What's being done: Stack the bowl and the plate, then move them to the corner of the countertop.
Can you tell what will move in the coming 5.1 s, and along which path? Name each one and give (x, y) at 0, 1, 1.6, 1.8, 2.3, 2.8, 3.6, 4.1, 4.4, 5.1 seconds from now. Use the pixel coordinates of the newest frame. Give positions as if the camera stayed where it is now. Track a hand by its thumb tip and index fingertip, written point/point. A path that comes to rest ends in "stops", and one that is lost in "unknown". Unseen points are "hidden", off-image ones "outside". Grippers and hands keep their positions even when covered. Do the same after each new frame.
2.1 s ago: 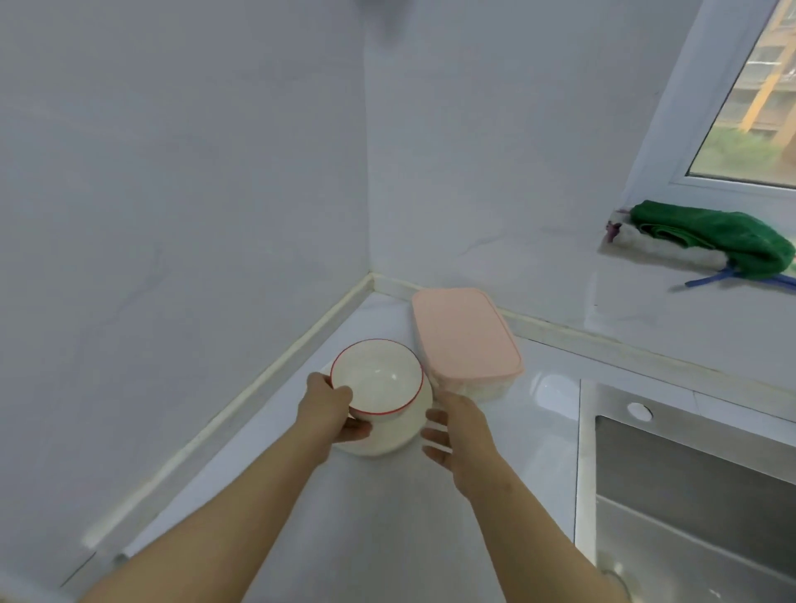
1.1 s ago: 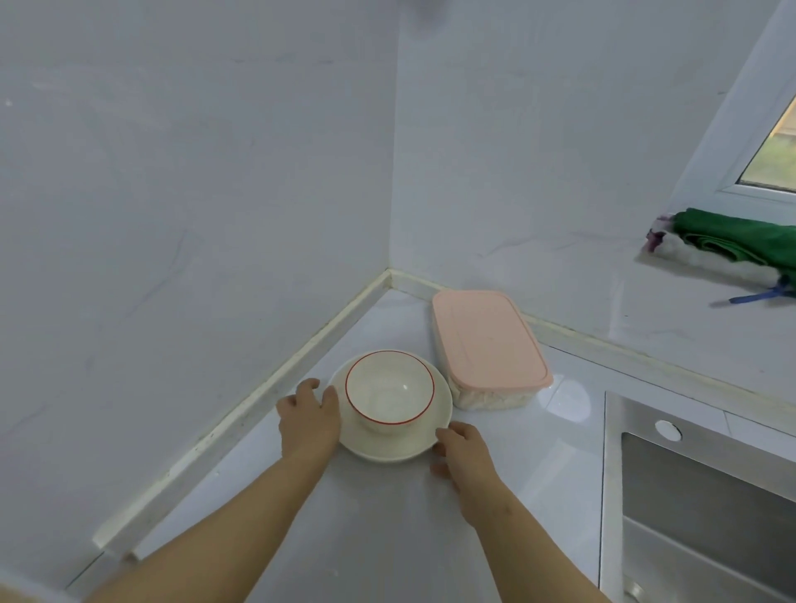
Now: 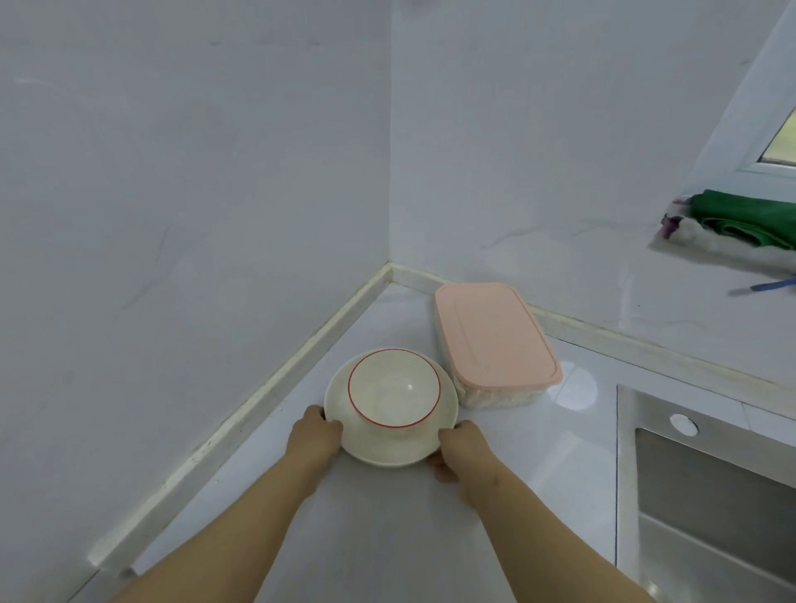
white bowl with red rim: (394, 390) (398, 412) outside outside hidden hidden hidden hidden hidden hidden
white plate: (391, 413) (389, 435) outside outside hidden hidden hidden hidden hidden hidden
left hand: (333, 425)/(334, 418) (334, 435)/(341, 442) (476, 602)/outside outside unknown
right hand: (442, 439)/(437, 433) (440, 471)/(437, 489) outside outside unknown

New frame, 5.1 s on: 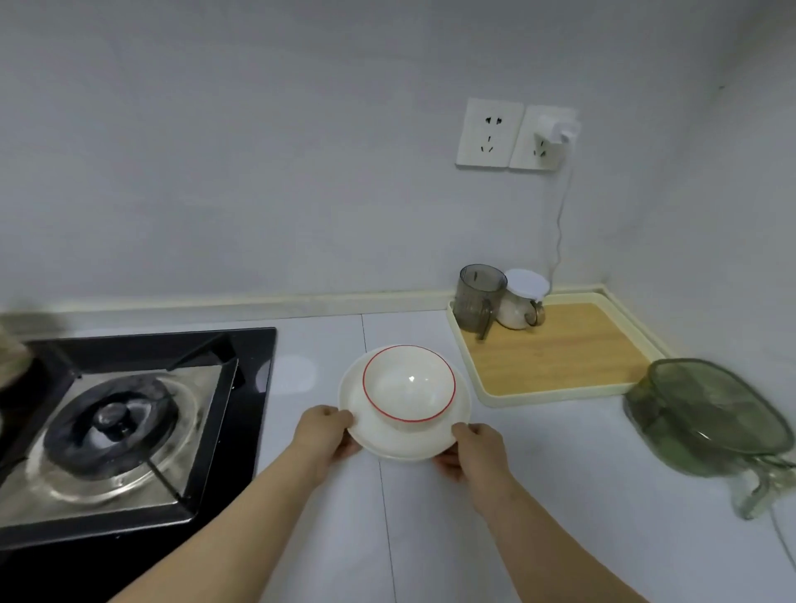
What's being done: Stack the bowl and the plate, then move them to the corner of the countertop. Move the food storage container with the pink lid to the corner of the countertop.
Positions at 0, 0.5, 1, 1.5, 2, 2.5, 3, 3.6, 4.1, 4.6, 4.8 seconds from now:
white bowl with red rim: (409, 385) (417, 338) (415, 318) (416, 318) (420, 317) (420, 318) (421, 318) (422, 326) (422, 326) hidden hidden
white plate: (404, 407) (413, 357) (413, 336) (414, 335) (417, 335) (417, 336) (416, 336) (420, 343) (420, 343) hidden hidden
left hand: (349, 422)/(349, 418) (361, 380)/(366, 382) (368, 363)/(369, 365) (373, 356)/(378, 362) (380, 349)/(380, 356) (370, 346)/(379, 356) (367, 350)/(375, 354) (368, 420)/(376, 421) (194, 541)/(208, 529) unknown
right hand: (455, 432)/(448, 437) (451, 374)/(444, 375) (443, 353)/(438, 349) (445, 350)/(441, 344) (450, 353)/(441, 356) (451, 359)/(440, 358) (448, 363)/(438, 358) (418, 419)/(410, 424) (262, 513)/(250, 515) outside unknown

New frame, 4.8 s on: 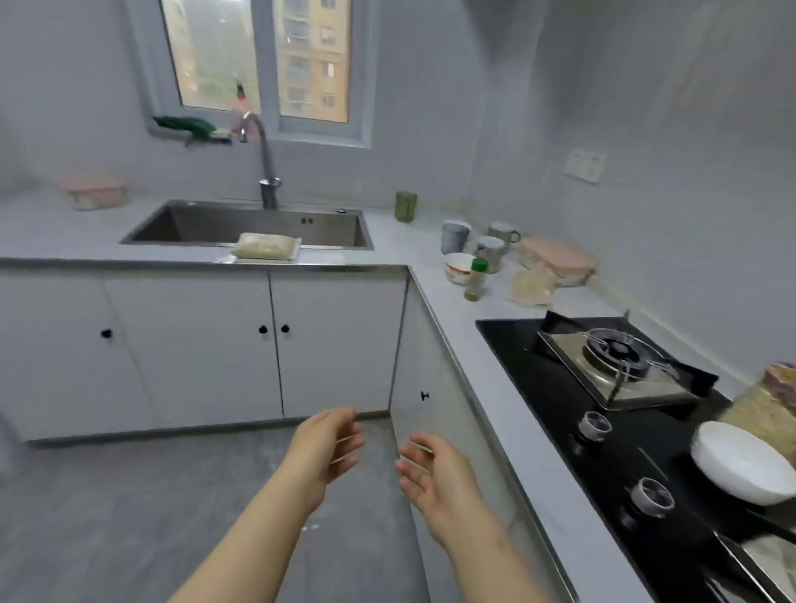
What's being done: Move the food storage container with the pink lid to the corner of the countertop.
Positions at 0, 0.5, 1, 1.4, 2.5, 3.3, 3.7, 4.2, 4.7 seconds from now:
food container with pink lid: (96, 191) (96, 191) (96, 191) (96, 191) (96, 191) (93, 192) (86, 199) (82, 204) (68, 194)
left hand: (354, 411)/(355, 414) (150, 334)/(150, 335) (123, 246)/(126, 246) (84, 214)/(90, 217) (61, 176)/(50, 185) (59, 188)/(60, 192) (47, 195)/(50, 199) (40, 200)/(44, 203) (34, 196)/(38, 198)
right hand: (413, 440)/(405, 439) (211, 340)/(200, 339) (171, 251)/(164, 253) (136, 224)/(128, 224) (112, 182)/(110, 184) (108, 190)/(110, 187) (98, 198)/(98, 199) (83, 195)/(97, 208) (66, 181)/(84, 174)

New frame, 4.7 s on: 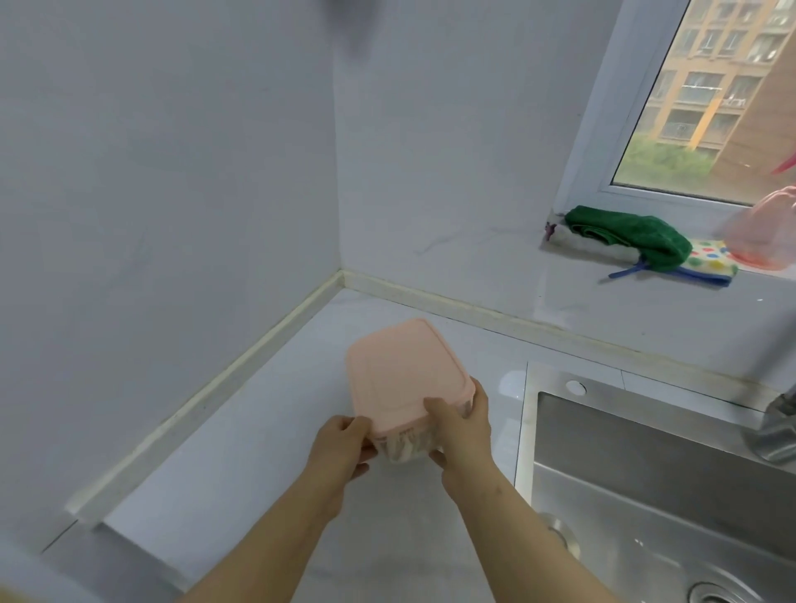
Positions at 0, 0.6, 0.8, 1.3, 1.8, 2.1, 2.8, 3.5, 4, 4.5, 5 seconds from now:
food container with pink lid: (408, 384) (425, 397) (434, 397) (439, 404) (508, 486) outside hidden hidden hidden hidden hidden
left hand: (364, 421)/(371, 429) (382, 386)/(376, 396) (395, 396)/(376, 406) (387, 398)/(370, 411) (448, 449)/(440, 456) outside unknown
right hand: (428, 401)/(456, 371) (481, 394)/(479, 390) (476, 423)/(481, 411) (482, 435)/(494, 432) (571, 558)/(584, 566) outside unknown

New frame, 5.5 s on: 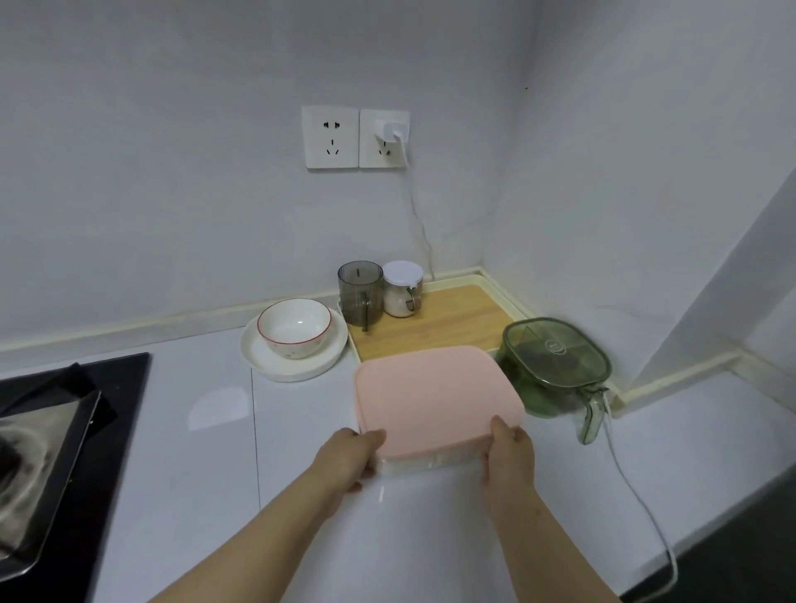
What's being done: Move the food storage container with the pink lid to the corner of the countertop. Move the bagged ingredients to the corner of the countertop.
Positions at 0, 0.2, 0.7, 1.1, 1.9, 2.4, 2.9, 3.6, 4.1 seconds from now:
food container with pink lid: (437, 407) (443, 400) (452, 395) (454, 396) (451, 395) (453, 402) (453, 402) hidden hidden
left hand: (378, 428)/(373, 446) (391, 427)/(384, 441) (406, 426)/(385, 407) (406, 423)/(387, 406) (398, 418)/(374, 410) (327, 438)/(332, 431) outside unknown
right hand: (492, 417)/(493, 413) (502, 407)/(500, 403) (512, 398)/(504, 400) (514, 396)/(514, 397) (479, 426)/(476, 437) (376, 476)/(372, 472) outside unknown

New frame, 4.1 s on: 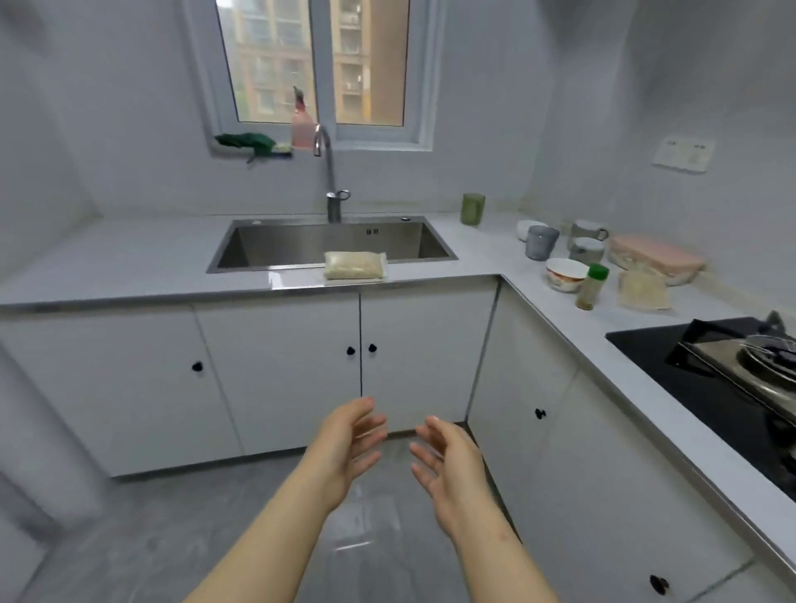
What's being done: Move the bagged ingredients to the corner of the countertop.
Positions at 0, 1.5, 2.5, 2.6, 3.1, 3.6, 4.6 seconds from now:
clear zip bag of oats: (354, 265) (348, 259) (349, 252) (349, 248) (355, 233) (364, 241) (547, 387)
left hand: (372, 401)/(379, 399) (321, 246)/(315, 245) (342, 234)/(341, 239) (342, 230)/(338, 237) (349, 218)/(345, 223) (360, 213)/(362, 230) (557, 338)/(554, 355)
right hand: (428, 422)/(421, 420) (377, 255)/(374, 255) (365, 243)/(372, 240) (367, 234)/(373, 231) (365, 217)/(360, 224) (369, 217)/(369, 225) (564, 362)/(565, 366)

